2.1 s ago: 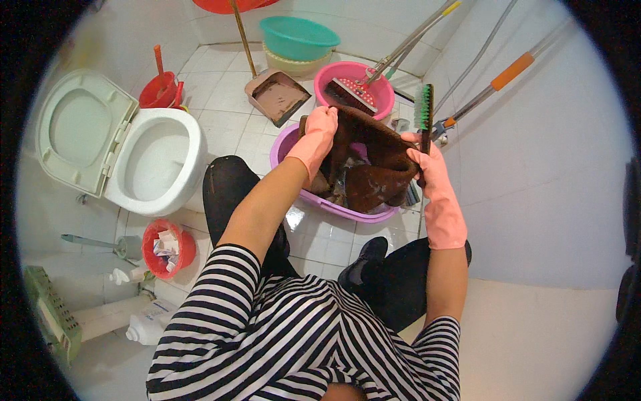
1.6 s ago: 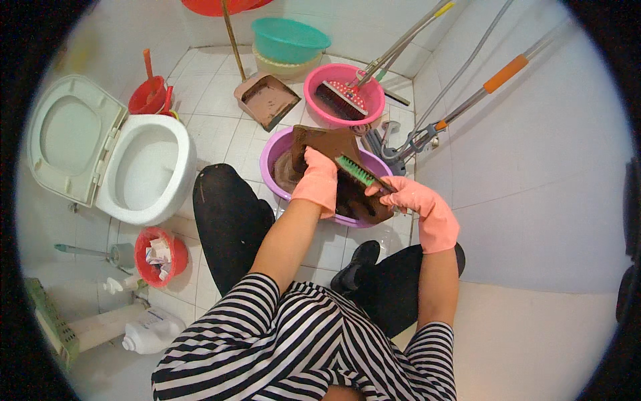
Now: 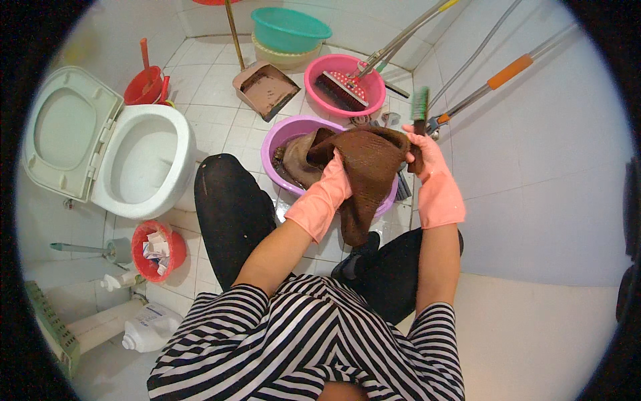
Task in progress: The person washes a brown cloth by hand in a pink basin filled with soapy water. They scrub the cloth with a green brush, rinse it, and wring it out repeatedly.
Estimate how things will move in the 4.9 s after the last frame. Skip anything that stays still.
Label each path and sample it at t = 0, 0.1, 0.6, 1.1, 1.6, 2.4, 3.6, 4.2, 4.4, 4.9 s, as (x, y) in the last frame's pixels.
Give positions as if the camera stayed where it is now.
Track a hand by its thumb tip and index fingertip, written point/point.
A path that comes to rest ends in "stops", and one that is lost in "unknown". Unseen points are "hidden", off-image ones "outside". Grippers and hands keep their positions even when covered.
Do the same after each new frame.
brown cloth mat: (367, 170) (360, 164) (372, 154) (362, 102) (357, 111) (379, 157) (360, 137) (374, 136) (374, 110) (391, 71)
green scrub brush: (420, 114) (394, 111) (449, 101) (506, 57) (476, 71) (478, 119) (498, 139) (511, 150) (528, 132) (559, 82)
left hand: (381, 164)/(383, 154) (375, 155)/(377, 141) (354, 120)/(367, 122) outside/(309, 2) (329, 17)/(333, 11) (379, 233)/(377, 223) (278, 65)/(292, 77) (307, 47)/(314, 57) outside/(307, 5) outside
right hand: (409, 129)/(402, 127) (395, 124)/(388, 129) (436, 110)/(433, 104) (492, 53)/(494, 62) (454, 65)/(451, 69) (461, 119)/(460, 127) (483, 134)/(482, 132) (492, 144)/(492, 137) (510, 124)/(508, 117) (567, 56)/(564, 52)

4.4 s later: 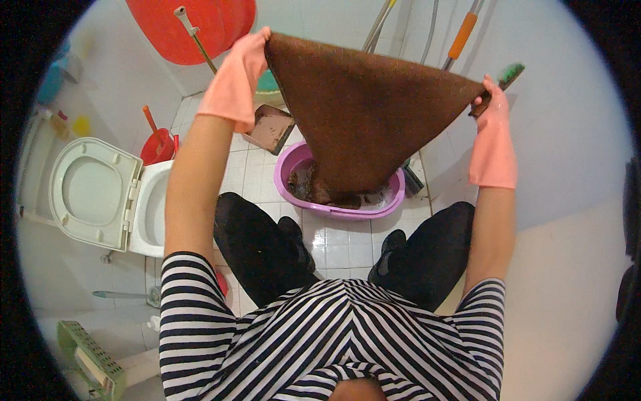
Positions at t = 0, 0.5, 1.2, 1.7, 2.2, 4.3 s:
brown cloth mat: (359, 112) (353, 73) (335, 73) (334, 76) (339, 69) (371, 62)
green scrub brush: (506, 80) (502, 14) (479, 8) (467, 16) hidden (524, 23)
left hand: (265, 35)/(274, 44) outside outside outside outside outside
right hand: (485, 79)/(483, 74) outside outside outside/(447, 3) outside outside

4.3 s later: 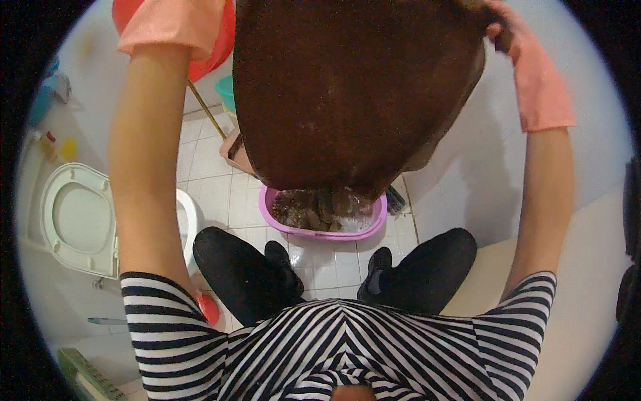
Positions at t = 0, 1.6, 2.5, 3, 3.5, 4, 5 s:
brown cloth mat: (351, 90) (319, 111) (330, 173) (329, 190) (330, 191) (330, 171) (326, 191)
green scrub brush: (503, 38) (530, 54) (428, 102) (385, 159) (361, 207) (379, 153) (367, 183)
left hand: outside (119, 54)/(131, 55) (243, 131)/(247, 140) (286, 211)/(288, 192) (290, 221)/(289, 214) (266, 173)/(275, 170) (266, 204)/(277, 202)
right hand: outside/(481, 5) (520, 33)/(511, 21) (422, 120)/(419, 114) (384, 179)/(384, 177) (377, 211)/(375, 208) (396, 173)/(393, 164) (398, 192)/(388, 186)

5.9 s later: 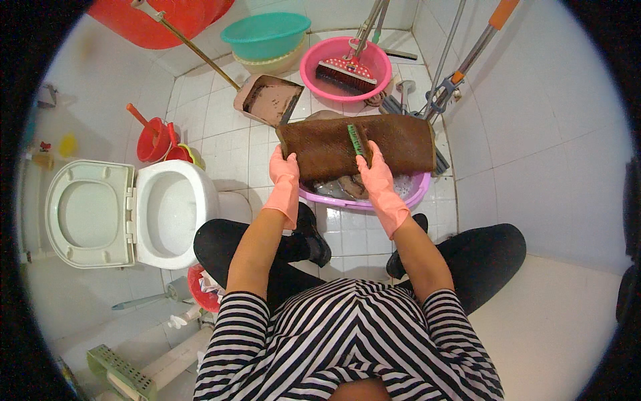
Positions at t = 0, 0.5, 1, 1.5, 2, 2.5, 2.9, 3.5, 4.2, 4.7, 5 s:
brown cloth mat: (349, 146) (348, 152) (334, 178) (337, 172) (353, 173) (358, 179) (347, 172) (334, 168) (345, 154) (344, 167) (375, 173)
green scrub brush: (359, 143) (375, 138) (372, 161) (380, 160) (378, 164) (375, 168) (373, 171) (392, 165) (388, 174) (385, 183) (383, 188)
left hand: (296, 154)/(288, 147) (289, 157)/(289, 155) (268, 169)/(270, 173) (333, 183)/(322, 165) (342, 176)/(338, 155) (345, 180)/(338, 162) (305, 182)/(312, 171) (292, 155)/(290, 156) (274, 139)/(292, 135) (345, 147)/(341, 147) (377, 154)/(392, 139)
right hand: (358, 158)/(373, 142) (372, 153)/(383, 141) (376, 171)/(380, 157) (384, 164)/(392, 162) (389, 174)/(390, 176) (388, 180)/(390, 179) (375, 181)/(379, 173) (390, 176)/(391, 173) (379, 171)/(383, 167) (343, 177)/(344, 169) (393, 192)/(393, 186)

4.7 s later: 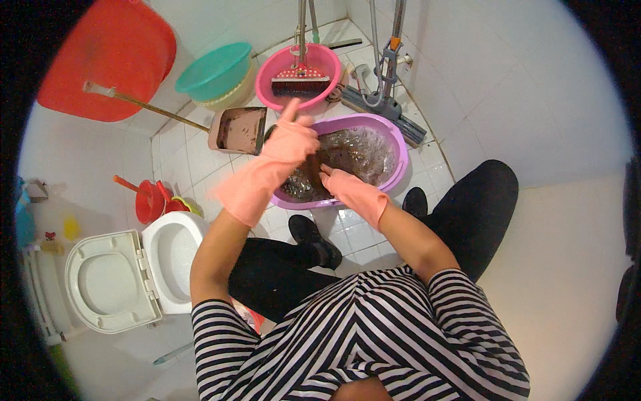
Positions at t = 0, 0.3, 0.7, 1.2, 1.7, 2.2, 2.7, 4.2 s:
brown cloth mat: (317, 168) (347, 164) (330, 160) (333, 165) (330, 163) (322, 162) (326, 169) (331, 172)
green scrub brush: (364, 170) (363, 175) (344, 152) (340, 153) (325, 159) (308, 167) (348, 148) hidden
left hand: (309, 150)/(306, 152) (343, 145)/(352, 126) (330, 170)/(303, 157) (341, 179)/(313, 153) (344, 172)/(310, 167) (330, 178)/(323, 174) (301, 170)/(311, 170) (304, 172)/(305, 177)
right hand: (322, 178)/(323, 171) (372, 176)/(373, 171) (355, 161)/(356, 145) (350, 162)/(349, 145) (357, 166)/(357, 156) (325, 168)/(319, 155) (350, 155)/(351, 146) (360, 161)/(359, 152)

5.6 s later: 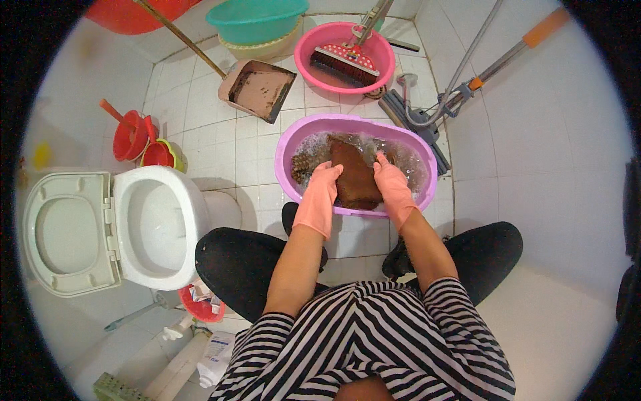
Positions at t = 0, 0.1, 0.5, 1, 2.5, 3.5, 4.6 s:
brown cloth mat: (354, 174) (365, 178) (363, 179) (345, 174) (369, 197) (319, 196) (321, 201)
green scrub brush: hidden hidden hidden (342, 168) (402, 188) (342, 227) (372, 194)
left hand: (343, 160)/(347, 158) (344, 159)/(354, 157) (340, 162)/(332, 164) (345, 181)/(339, 173) (359, 206)/(348, 205) (339, 217)/(340, 212) (336, 223)/(329, 214)
right hand: (379, 163)/(381, 154) (379, 165)/(380, 157) (386, 168)/(388, 160) (364, 181)/(357, 164) (404, 190)/(402, 181) (366, 237)/(361, 214) (375, 218)/(377, 199)

